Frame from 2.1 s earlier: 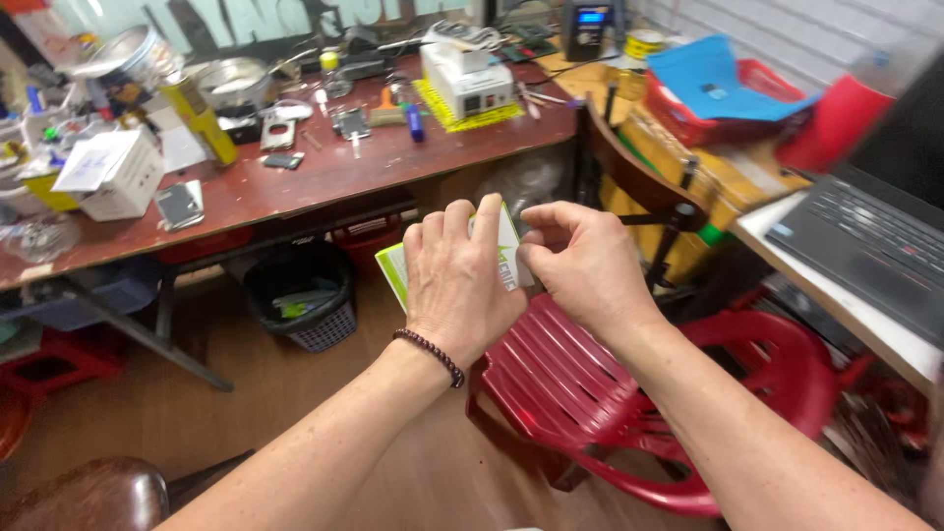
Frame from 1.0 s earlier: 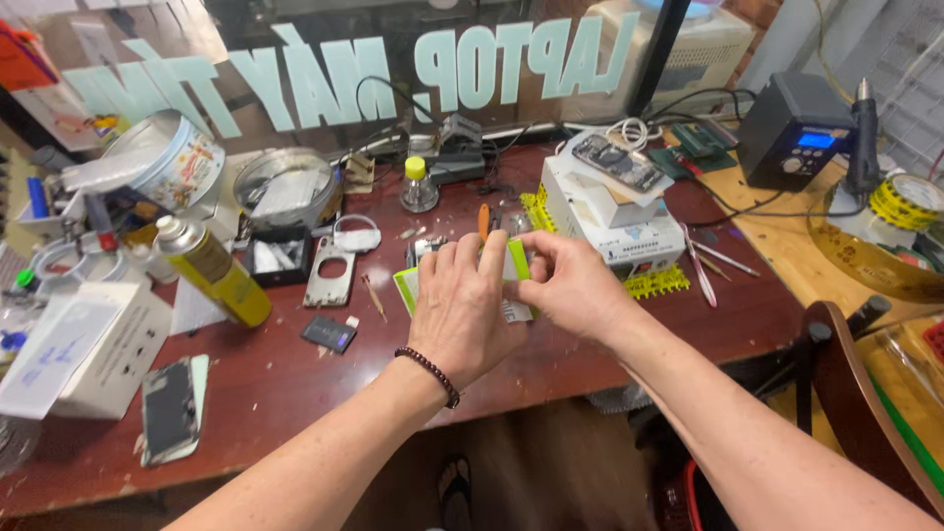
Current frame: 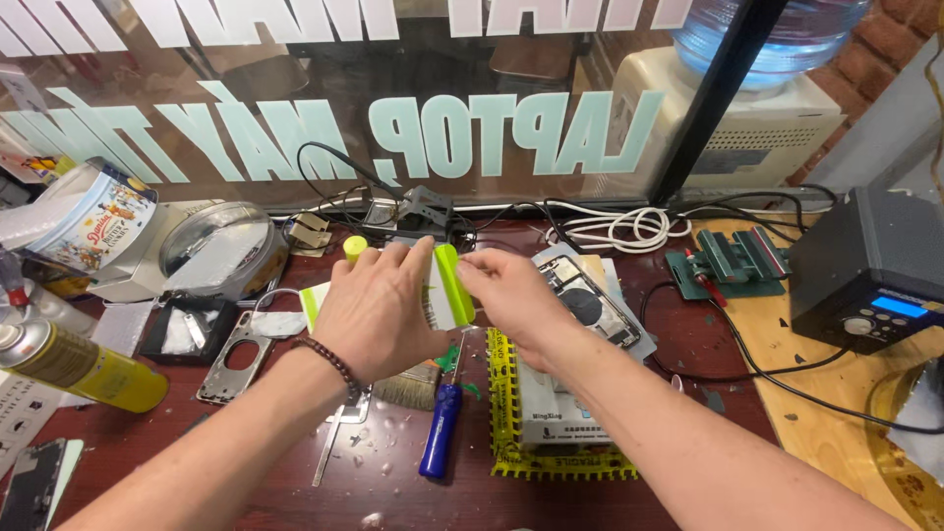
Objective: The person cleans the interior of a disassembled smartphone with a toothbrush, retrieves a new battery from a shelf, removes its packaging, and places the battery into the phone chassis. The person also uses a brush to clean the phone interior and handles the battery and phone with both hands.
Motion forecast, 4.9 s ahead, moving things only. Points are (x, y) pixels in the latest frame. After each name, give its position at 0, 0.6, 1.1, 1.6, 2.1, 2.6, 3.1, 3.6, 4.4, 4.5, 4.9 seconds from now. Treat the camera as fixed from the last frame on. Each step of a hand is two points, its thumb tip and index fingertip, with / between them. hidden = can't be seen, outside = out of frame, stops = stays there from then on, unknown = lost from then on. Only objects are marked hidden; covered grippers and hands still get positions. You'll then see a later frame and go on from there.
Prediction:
green and white battery box: (391, 295) (341, 323) (336, 252) (261, 218) (350, 301) (350, 306) (371, 331) (390, 331) (385, 337) stops
clear plastic battery tray: hidden hidden hidden (390, 295) (355, 228) (354, 285) (361, 288) (368, 285) (375, 284) (374, 283) (388, 288)
blue and black phone battery: hidden hidden hidden (414, 306) (398, 236) (386, 288) (391, 294) (388, 291) (383, 320) (392, 313) (397, 313)
pink protective film: hidden hidden hidden (414, 306) (398, 236) hidden hidden hidden hidden hidden hidden
left hand: (458, 342)/(431, 233) (388, 390)/(378, 329) (392, 266)/(394, 252) (284, 205)/(300, 199) (337, 267)/(377, 262) (337, 275)/(382, 278) (344, 288)/(397, 280) (364, 294)/(405, 288) (366, 299)/(396, 297) (358, 296)/(401, 294) (357, 299)/(405, 295)
right hand: (456, 255)/(440, 265) (392, 326)/(374, 337) (409, 263)/(385, 265) (421, 285)/(415, 285) (419, 248)/(416, 234) (384, 345)/(401, 305) (384, 336)/(400, 279) (387, 319)/(401, 309) (408, 329)/(411, 309) (401, 345)/(409, 314) (401, 355)/(417, 318)

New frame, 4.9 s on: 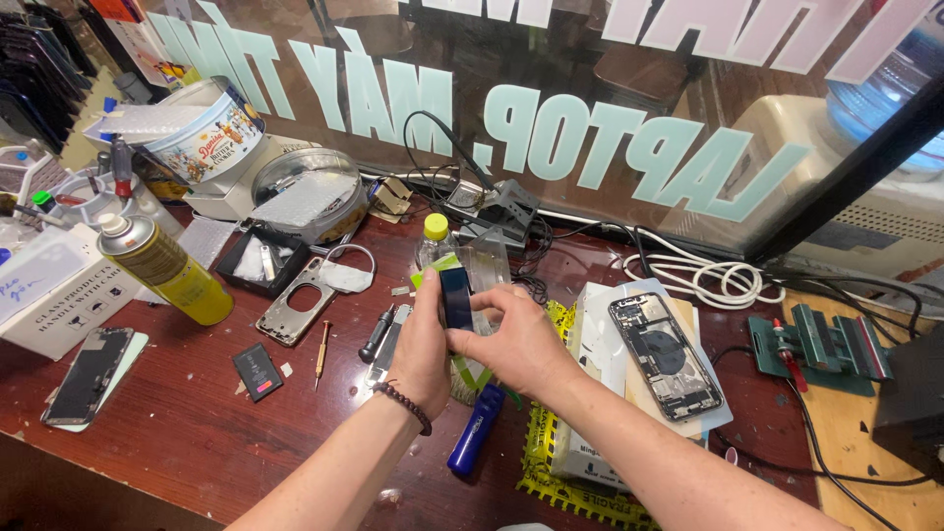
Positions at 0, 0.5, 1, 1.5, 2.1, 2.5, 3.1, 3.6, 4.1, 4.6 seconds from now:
green and white battery box: (454, 327) (448, 327) (415, 330) (333, 375) (192, 412) (184, 390) stops
clear plastic battery tray: (466, 277) (445, 277) (399, 296) (318, 337) (203, 392) (185, 381) stops
blue and black phone battery: (456, 299) (474, 303) (437, 335) (355, 369) (403, 309) (480, 311) (529, 315) (525, 320) (529, 316) (531, 313)
left hand: (422, 275)/(466, 283) (410, 278)/(437, 277) (407, 315)/(362, 272) (324, 355)/(339, 336) (198, 362)/(133, 334) (444, 301)/(457, 299) (525, 292)/(535, 287) (526, 299)/(534, 292) (532, 295)/(538, 288) (533, 292)/(540, 287)
right hand: (451, 342)/(473, 309) (486, 292)/(484, 304) (445, 322)/(448, 328) (359, 353)/(360, 359) (416, 311)/(407, 304) (495, 311)/(491, 305) (564, 278)/(545, 286) (552, 289)/(539, 295) (553, 286)/(541, 292) (562, 289)/(550, 293)

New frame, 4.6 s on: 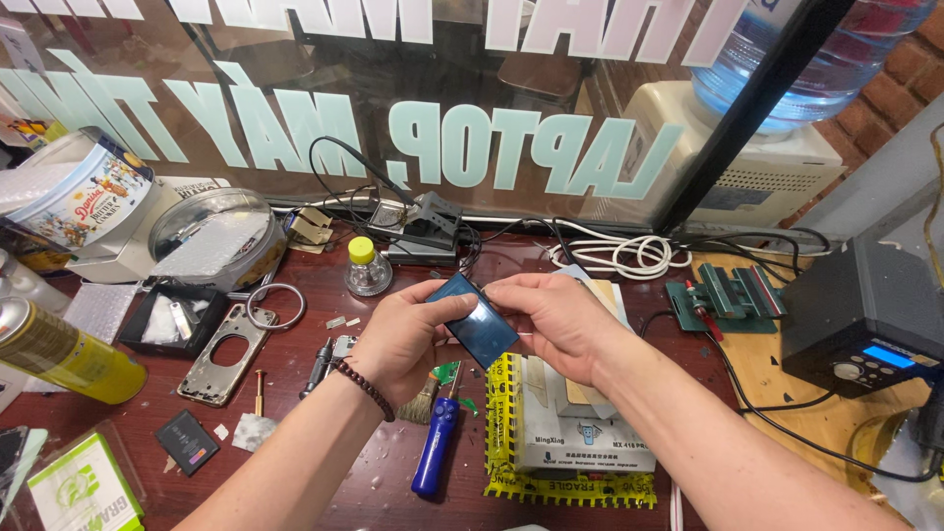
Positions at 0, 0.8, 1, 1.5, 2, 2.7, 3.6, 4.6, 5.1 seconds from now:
blue and black phone battery: (472, 319) (474, 327) (471, 316) (467, 308) (474, 309) (466, 312) (434, 337) (622, 282) (691, 306)
pink protective film: hidden hidden hidden (470, 310) (478, 312) (475, 315) (475, 271) hidden hidden
left hand: (470, 298)/(476, 291) (466, 308)/(473, 305) (454, 308)/(465, 297) (455, 315)/(468, 280) (470, 303)/(489, 295) (466, 301)/(470, 306) (419, 326)/(441, 336) (543, 296)/(558, 244) (562, 318)/(570, 321)
right hand: (496, 289)/(486, 296) (490, 297)/(482, 309) (516, 305)/(496, 313) (499, 331)/(503, 321) (484, 347)/(495, 333) (486, 348)/(486, 337) (517, 260)/(527, 262) (645, 276)/(637, 276) (720, 316)/(708, 311)

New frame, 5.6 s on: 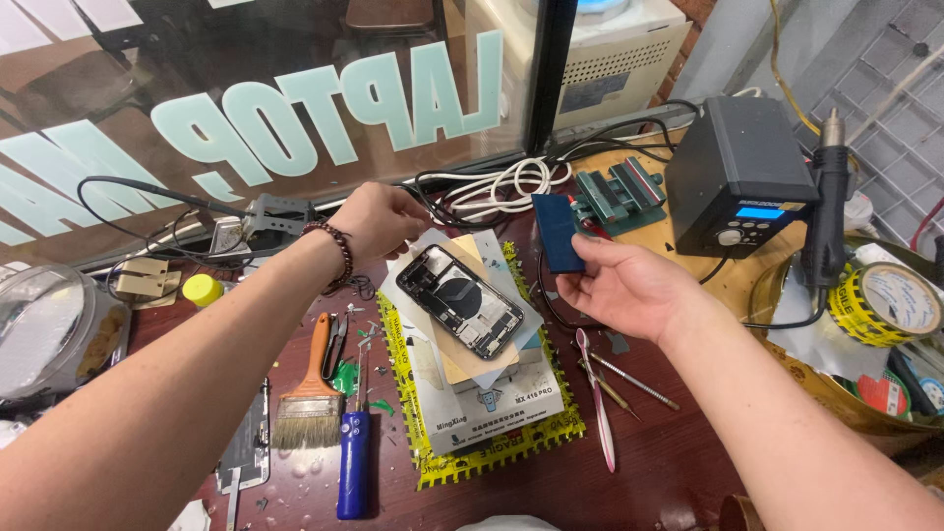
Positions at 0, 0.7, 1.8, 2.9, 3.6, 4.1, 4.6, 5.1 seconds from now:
blue and black phone battery: (558, 233) (488, 257) (493, 262) (471, 285) stops
open smartphone chassis: (459, 301) (459, 301) (443, 310) (75, 400) outside outside outside outside
orange-handled paintbrush: (311, 395) (311, 395) (311, 395) (311, 395) (311, 395) (311, 395) (388, 362) (361, 334)
small white wipe: outside outside outside outside (193, 505) (134, 383) (268, 413) (268, 413)
left hand: (422, 227)/(425, 227) (432, 313)/(453, 316) (449, 307)/(449, 314) (116, 363)/(154, 336) outside/(52, 419) (10, 435)/(111, 377) (48, 411)/(137, 365) (73, 401)/(165, 359)
right hand: (581, 239)/(571, 238) (512, 249)/(508, 250) (521, 258)/(512, 260) (382, 321)/(390, 318) (283, 478)/(256, 477) (218, 341)/(218, 326) (377, 323)/(409, 310) (367, 297)/(387, 298)

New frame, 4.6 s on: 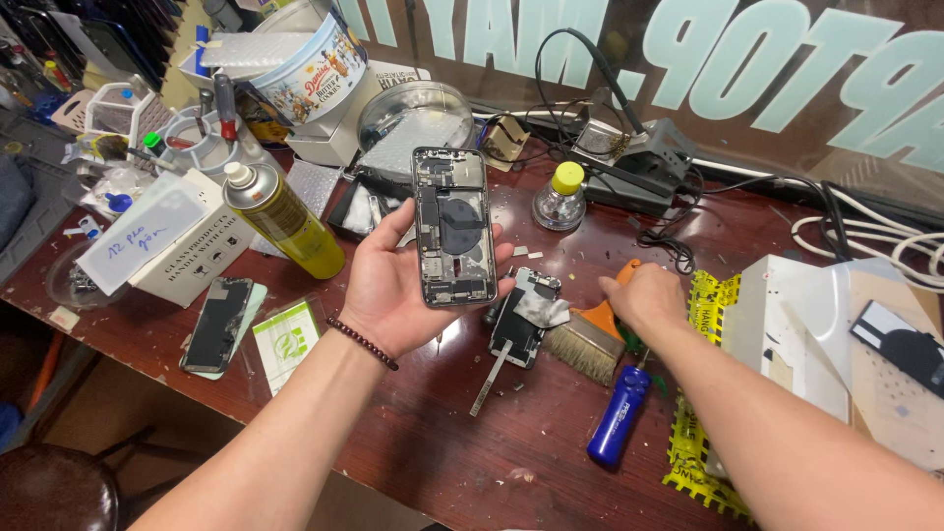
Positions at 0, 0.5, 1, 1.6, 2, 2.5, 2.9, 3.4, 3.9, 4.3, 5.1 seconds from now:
open smartphone chassis: (453, 227) (466, 234) (482, 226) (524, 217) (525, 218) (511, 220) (481, 204) (457, 222) (465, 213) (530, 222) (596, 251)
orange-handled paintbrush: (596, 327) (617, 292) (638, 273) (751, 242) (739, 283) (772, 287) (622, 322) stops
left hand: (411, 203)/(479, 208) (426, 206)/(495, 215) (442, 197)/(506, 205) (493, 181)/(535, 202) (492, 184)/(540, 198) (478, 179)/(521, 201) (436, 186)/(507, 182) (412, 202)/(483, 197) (423, 193)/(494, 188) (490, 190)/(565, 196) (552, 218)/(603, 226)
right hand: (601, 286)/(633, 293) (625, 261)/(636, 272) (636, 272)/(649, 270) (642, 235)/(654, 241) (630, 232)/(634, 237) (629, 229)/(630, 231) (609, 269)/(614, 278) (561, 294)/(561, 287) (544, 324)/(539, 314) (593, 198)/(565, 214) (629, 224)/(629, 237)

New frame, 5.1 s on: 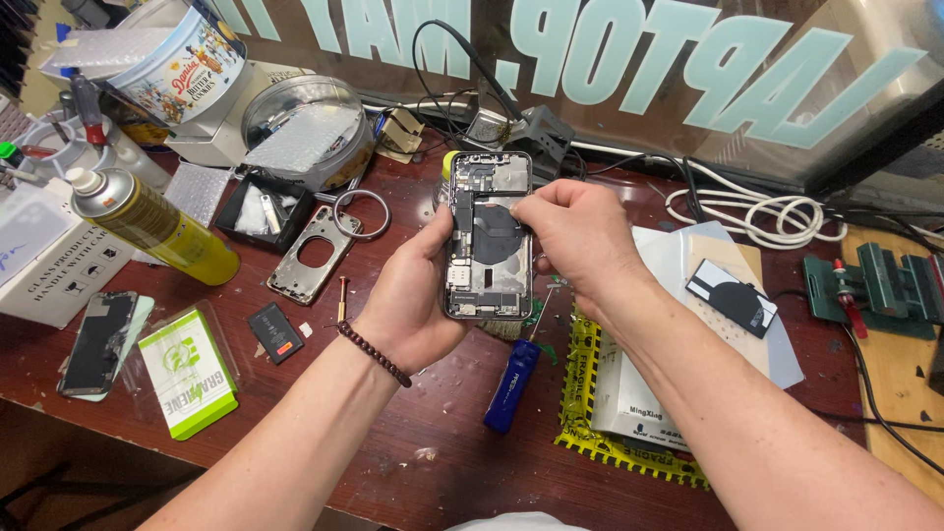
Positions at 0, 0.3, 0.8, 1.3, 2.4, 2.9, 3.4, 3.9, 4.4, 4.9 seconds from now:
open smartphone chassis: (488, 235) (480, 231) (482, 234) (477, 236) (459, 246) (454, 249) (456, 248) (459, 249) (499, 228) (505, 213)
left hand: (443, 206)/(493, 210) (434, 203)/(488, 205) (439, 209)/(486, 209) (486, 260)/(484, 233) (474, 222)/(460, 211) (471, 219)/(459, 212) (473, 223)/(467, 213) (480, 221)/(469, 209) (402, 205)/(401, 189) (477, 227)/(501, 218)
right hand: (516, 207)/(519, 219) (511, 211)/(506, 209) (510, 206)/(511, 212) (507, 212)/(496, 206) (485, 231)/(475, 213) (483, 236)/(471, 216) (486, 235)/(475, 218) (488, 237)/(478, 220) (532, 216)/(522, 204) (532, 207)/(522, 204)

